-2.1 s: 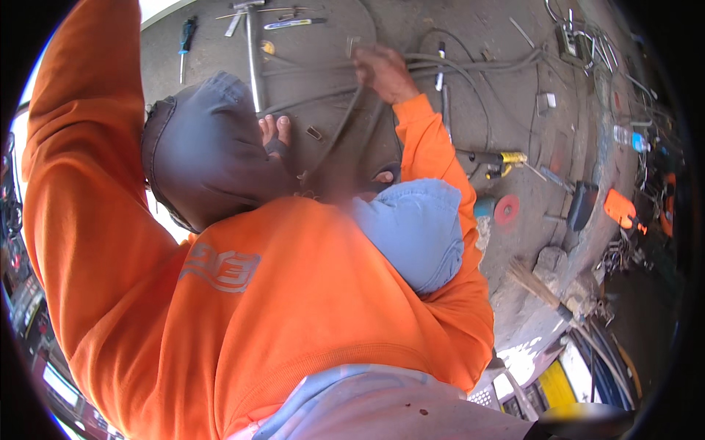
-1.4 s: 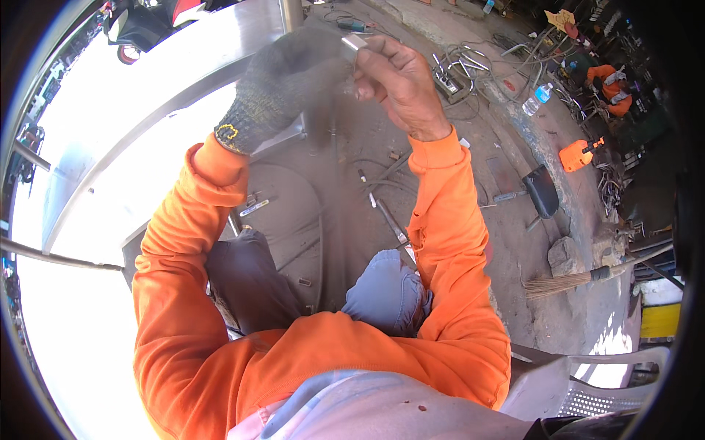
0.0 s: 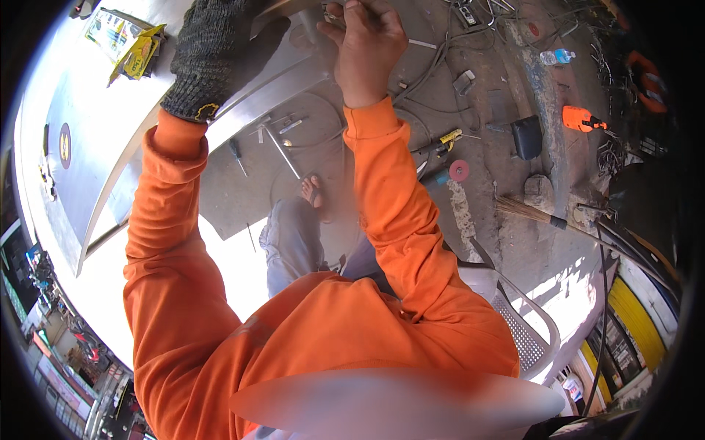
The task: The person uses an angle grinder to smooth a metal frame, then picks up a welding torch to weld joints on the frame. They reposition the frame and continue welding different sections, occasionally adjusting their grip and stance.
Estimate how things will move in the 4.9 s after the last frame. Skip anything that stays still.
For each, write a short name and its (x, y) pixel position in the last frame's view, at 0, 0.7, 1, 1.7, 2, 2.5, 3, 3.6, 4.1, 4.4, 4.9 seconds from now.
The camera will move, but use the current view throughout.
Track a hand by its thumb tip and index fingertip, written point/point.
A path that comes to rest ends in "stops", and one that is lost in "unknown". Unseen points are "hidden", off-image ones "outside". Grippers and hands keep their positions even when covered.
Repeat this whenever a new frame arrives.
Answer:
small metal tube offcut: hidden hidden hidden (368, 103) (397, 70) hidden hidden outside stops
left hand: (270, 26)/outside (312, 186)/(308, 175) (296, 118)/(287, 110) (363, 116)/(361, 100) (364, 80)/(369, 68) (281, 3)/outside outside outside outside outside outside
right hand: (349, 8)/outside (360, 259)/(383, 250) (377, 251)/(392, 239) (407, 159)/(425, 136) (395, 93)/(409, 64) (345, 20)/(357, 7) (336, 11)/outside (325, 4)/outside (330, 9)/(331, 2) (321, 7)/outside (326, 2)/outside

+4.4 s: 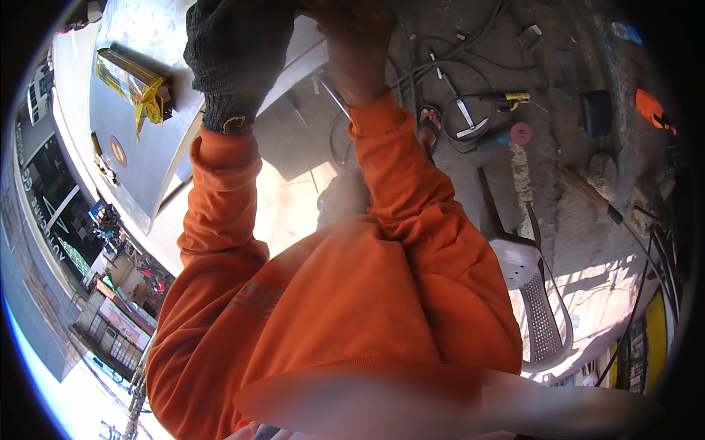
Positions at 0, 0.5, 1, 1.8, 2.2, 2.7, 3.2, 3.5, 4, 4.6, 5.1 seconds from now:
small metal tube offcut: (297, 1) (297, 2) (294, 8) hidden hidden hidden (285, 17) (283, 19) outside hidden hidden
left hand: (281, 7)/outside (271, 12)/outside (259, 8)/outside (274, 12)/outside (286, 7)/outside (276, 12)/(280, 2) (256, 5)/outside (248, 7)/outside (254, 1)/outside (253, 6)/outside (204, 5)/outside
right hand: (311, 5)/outside (313, 1)/outside (326, 3)/outside (318, 11)/outside (322, 9)/outside outside (312, 7)/outside (301, 13)/outside (295, 15)/outside (249, 49)/(286, 5) (397, 107)/(402, 104)

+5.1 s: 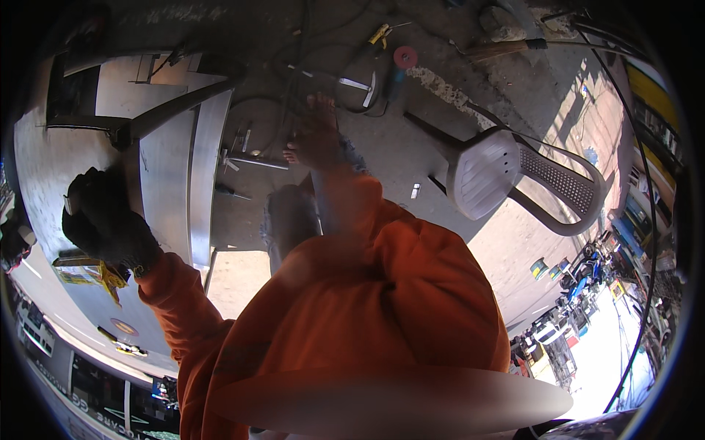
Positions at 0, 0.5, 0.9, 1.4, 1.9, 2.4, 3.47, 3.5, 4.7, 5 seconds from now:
small metal tube offcut: hidden (243, 73) (393, 45) hidden hidden hidden hidden hidden hidden hidden
flat steel plate: hidden hidden hidden (351, 7) outside (318, 22) (285, 127) (283, 124) (201, 19) (171, 14)
short rectangular steel tube: hidden hidden hidden outside hidden hidden (287, 135) (281, 130) (174, 12) (149, 2)
left hand: (88, 187)/(92, 170) (251, 64)/(247, 48) (382, 43)/(380, 44) (396, 5)/(392, 9) (385, 10)/(383, 12) (343, 139)/(342, 127) (339, 121)/(288, 105) (328, 114)/(280, 99) (198, 81)/(196, 79) (185, 78)/(185, 70)
right hand: (292, 130)/(295, 124) (351, 77)/(358, 74) (361, 33)/(364, 33) (350, 4)/(360, 8) outside outside/(338, 3) (346, 246)/(271, 165) (343, 247)/(270, 170) (178, 10)/(152, 28) (152, 2)/(123, 21)

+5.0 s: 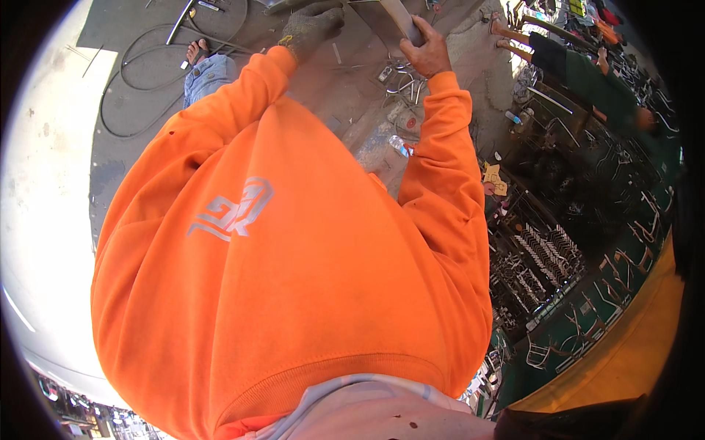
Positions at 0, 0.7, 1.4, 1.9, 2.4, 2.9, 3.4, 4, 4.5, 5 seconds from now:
small metal tube offcut: hidden hidden hidden hidden hidden hidden hidden (355, 13) (325, 15) (304, 13)
flat steel plate: (379, 22) (375, 13) (337, 20) (297, 39) (284, 32) (344, 43) (367, 52) (375, 45) (361, 38) (328, 29)
short rectangular steel tube: (401, 20) (394, 12) (346, 19) (312, 46) hidden hidden hidden (388, 48) (379, 42) (347, 27)
left hand: (336, 19)/(339, 19) (336, 2)/(341, 0) (323, 14)/(320, 13) (308, 37)/(298, 33) (283, 26)/(279, 12) outside (354, 22)/(353, 9) (348, 44)/(362, 18) (309, 37)/(308, 34) (309, 27)/(294, 16)
right hand: (400, 39)/(407, 17) (394, 30)/(402, 6) (338, 36)/(352, 19) (313, 55)/(305, 43) (297, 40)/(297, 26) (365, 51)/(346, 39) (389, 57)/(369, 42) (410, 57)/(385, 48) (397, 50)/(383, 48) (375, 39)/(358, 37)

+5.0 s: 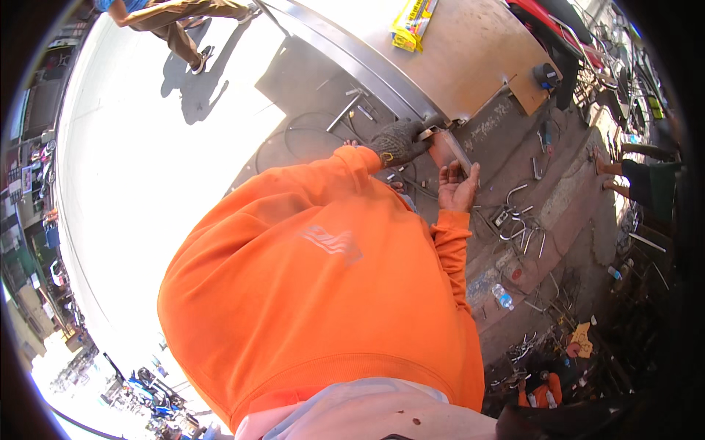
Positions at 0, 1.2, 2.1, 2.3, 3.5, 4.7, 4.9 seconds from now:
flat steel plate: (444, 152) (433, 179) (449, 189) (457, 189) (515, 136) (554, 162) (545, 164)
short rectangular steel tube: (458, 152) (451, 161) (463, 167) (477, 166) (538, 157) (581, 170) (576, 173)
left hand: (428, 145)/(420, 135) (452, 148)/(442, 136) (456, 154)/(442, 142) (468, 151)/(463, 137) (495, 147)/(498, 133) (513, 159)/(553, 153) (505, 160)/(543, 151)
right hand: (478, 164)/(466, 162) (441, 173)/(445, 162) (459, 175)/(461, 166) (473, 171)/(473, 161) (535, 168)/(537, 147) (568, 165)/(594, 160) (573, 165)/(586, 156)

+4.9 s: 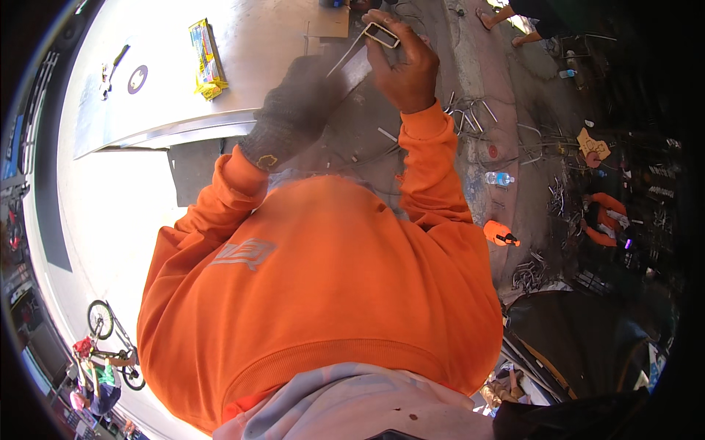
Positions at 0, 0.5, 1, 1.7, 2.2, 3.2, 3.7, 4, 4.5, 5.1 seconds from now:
flat steel plate: (352, 62) (332, 151) (281, 154) (214, 147) (233, 178) (269, 206) (275, 200) (301, 240) (288, 238) (293, 240)
short rectangular steel tube: (381, 36) (375, 135) (325, 162) (257, 137) (275, 147) (264, 193) (298, 194) (280, 207) (278, 204) (282, 197)
left hand: (326, 95)/(342, 56) (312, 178)/(314, 172) (295, 176)/(299, 164) (237, 169)/(235, 165) (251, 175)/(247, 167) (260, 187)/(276, 187) (274, 196)/(282, 184) (286, 206)/(295, 188) (277, 211)/(282, 199) (273, 216)/(283, 189)
right hand: (372, 36)/(372, 16) (367, 135)/(371, 129) (319, 156)/(324, 154) (252, 165)/(260, 128) (257, 149)/(266, 134) (261, 225)/(276, 187) (288, 213)/(304, 196) (297, 222)/(297, 211) (282, 214)/(290, 195) (299, 201)/(307, 180)

